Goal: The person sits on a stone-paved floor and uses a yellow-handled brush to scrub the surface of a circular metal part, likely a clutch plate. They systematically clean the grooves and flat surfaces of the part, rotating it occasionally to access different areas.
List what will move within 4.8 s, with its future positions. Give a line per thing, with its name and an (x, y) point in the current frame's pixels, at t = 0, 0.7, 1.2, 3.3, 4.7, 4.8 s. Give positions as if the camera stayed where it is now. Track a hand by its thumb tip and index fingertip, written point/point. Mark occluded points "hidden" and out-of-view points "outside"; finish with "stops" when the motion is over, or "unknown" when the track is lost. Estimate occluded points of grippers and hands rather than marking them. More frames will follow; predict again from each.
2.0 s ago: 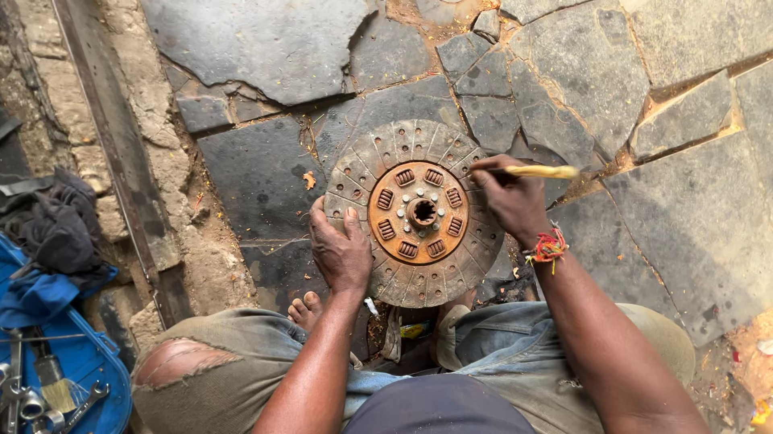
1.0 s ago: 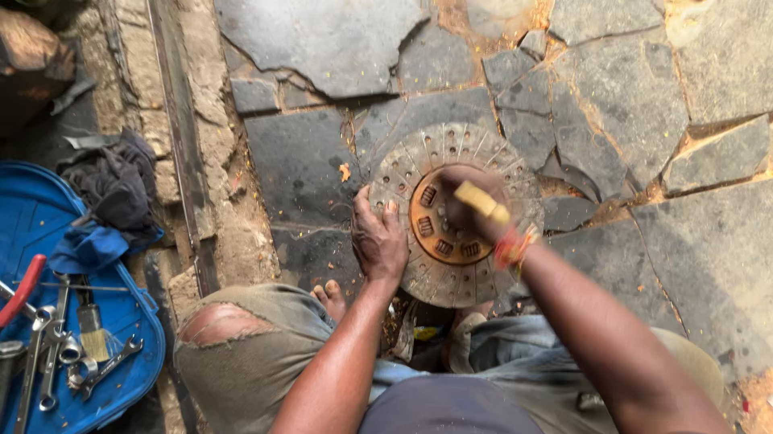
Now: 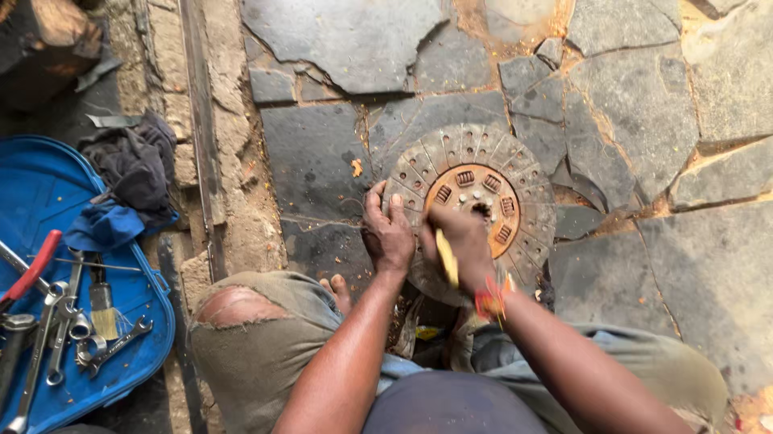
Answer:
round rusty clutch plate: (471, 215) (475, 207) (476, 233) hidden (490, 218) (490, 218)
yellow-handled brush tool: (446, 253) (479, 179) (464, 211) (451, 202) (455, 240) (464, 225)
left hand: (396, 194)/(384, 183) (401, 190)/(388, 177) (404, 201)/(392, 187) (470, 229)/(455, 224) (455, 224)/(446, 223) (452, 219)/(442, 214)
right hand: (426, 224)/(430, 224) (438, 203)/(440, 201) (436, 212)/(434, 199) unknown

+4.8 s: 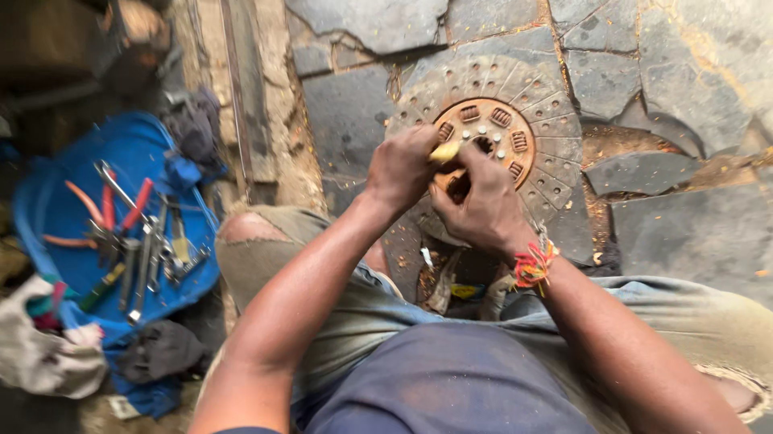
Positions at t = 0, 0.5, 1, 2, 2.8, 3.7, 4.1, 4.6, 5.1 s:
round rusty clutch plate: (482, 147) (479, 130) (479, 131) (477, 143) (474, 145) (478, 147) stops
yellow-handled brush tool: (446, 153) (472, 189) (477, 208) (541, 74) (593, 137) (563, 70) (587, 76) (589, 98) (591, 83)
left hand: (446, 153)/(434, 147) (405, 95)/(385, 85) (413, 109)/(404, 103) (416, 102)/(406, 104) (413, 103)/(405, 107) (419, 106)/(410, 109) (420, 107)/(409, 107) (419, 112)/(407, 112) (420, 111)/(409, 114)
right hand: (435, 175)/(443, 144) (437, 180)/(451, 185) (446, 203)/(441, 192) (496, 85)/(499, 81) (540, 128)/(550, 130) (530, 85)/(528, 83) (544, 84)/(543, 82) (533, 94)/(531, 88) (533, 95)/(531, 90)

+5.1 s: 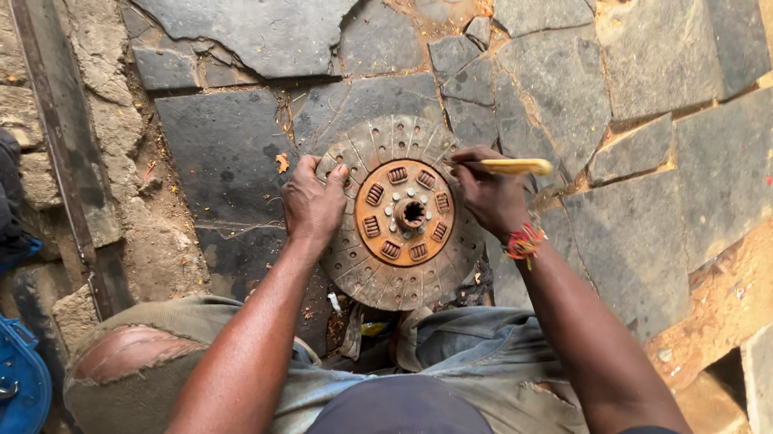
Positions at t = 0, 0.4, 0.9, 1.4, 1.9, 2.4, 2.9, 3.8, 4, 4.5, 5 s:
yellow-handled brush tool: (507, 165) (500, 143) (511, 164) (510, 177) (504, 182) (511, 139) (493, 149) (513, 171) (508, 166) (488, 165) (497, 147)
left hand: (342, 169)/(327, 168) (344, 170)/(326, 166) (343, 171)/(327, 170) (342, 169)/(326, 169) (344, 167)/(327, 165) (343, 169)/(329, 168) (343, 169)/(328, 168) (343, 166)/(330, 168) (344, 166)/(330, 167) (343, 171)/(330, 172) (334, 185)/(312, 182)

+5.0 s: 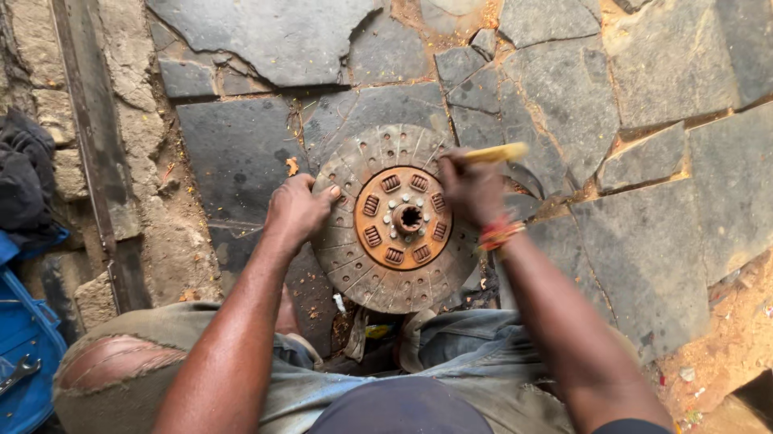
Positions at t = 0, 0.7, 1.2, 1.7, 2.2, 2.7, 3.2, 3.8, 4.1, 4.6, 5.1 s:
round rusty clutch plate: (402, 218) (394, 228) (393, 231) (392, 233) (391, 227) (389, 233) (381, 217) (372, 235) (373, 236) (370, 244) (367, 239)
yellow-handled brush tool: (489, 154) (497, 158) (486, 142) (470, 150) (475, 163) (481, 143) (357, 133) (397, 186) (385, 175) (375, 165) (391, 196)
left hand: (335, 193)/(315, 191) (344, 181)/(323, 167) (343, 182)/(324, 167) (340, 185)/(320, 170) (341, 183)/(321, 168) (346, 187)/(320, 159) (402, 168)/(396, 173) (423, 162)/(430, 151) (418, 165)/(416, 161) (412, 160)/(412, 155) (418, 165)/(423, 157)
right hand: (440, 166)/(439, 164) (440, 159)/(440, 155) (440, 157)/(439, 152) (436, 160)/(437, 158) (436, 158)/(436, 157) (437, 162)/(434, 162) (447, 205)/(464, 185) (430, 218)/(455, 185) (428, 219)/(454, 187) (424, 223)/(449, 191) (423, 221)/(447, 190)

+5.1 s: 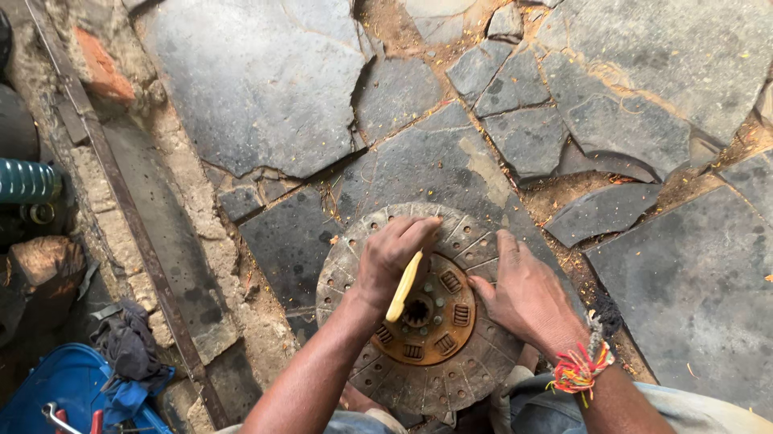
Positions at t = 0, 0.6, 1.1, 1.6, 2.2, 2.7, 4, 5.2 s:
round rusty clutch plate: (419, 310) (417, 309) (423, 310) (424, 308) (419, 291) (410, 292) (416, 295) (420, 293)
yellow-handled brush tool: (407, 281) (390, 255) (376, 233) (385, 249) (417, 321) (528, 287) (528, 273) (580, 263)
left hand: (435, 232)/(438, 221) (432, 230)/(433, 227) (431, 223)/(432, 225) (436, 235)/(433, 236) (422, 299)/(416, 270) (442, 309)/(401, 245) (449, 304)/(410, 240) (453, 305)/(419, 241)
right hand: (475, 280)/(505, 231) (473, 279)/(500, 233) (477, 282)/(506, 233) (476, 279)/(505, 226) (421, 304)/(417, 267) (474, 251)/(473, 240) (483, 241)/(479, 230) (498, 241)/(498, 240)

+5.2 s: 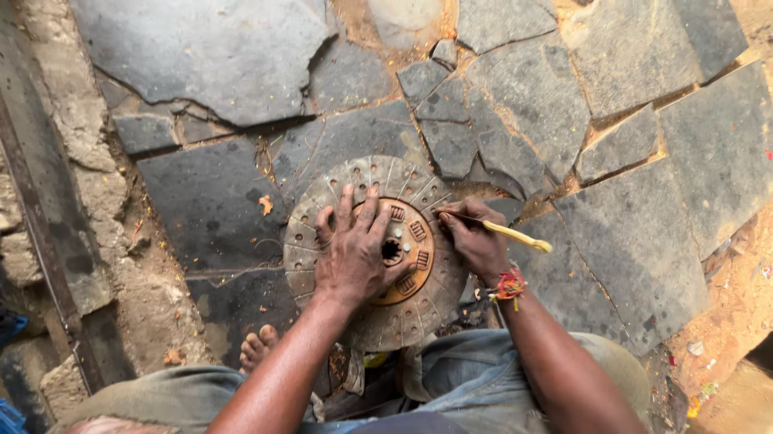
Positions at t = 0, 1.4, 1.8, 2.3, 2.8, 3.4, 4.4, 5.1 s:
yellow-handled brush tool: (507, 231) (501, 175) (519, 211) (511, 222) (501, 246) (507, 242) (510, 217) (502, 241)
right hand: (444, 214)/(445, 213) (447, 204)/(455, 203) (457, 200)/(460, 202) (456, 198)/(456, 196) (451, 203)/(452, 202) (454, 204)/(450, 211) (455, 199)/(459, 204) (457, 201)/(453, 203)

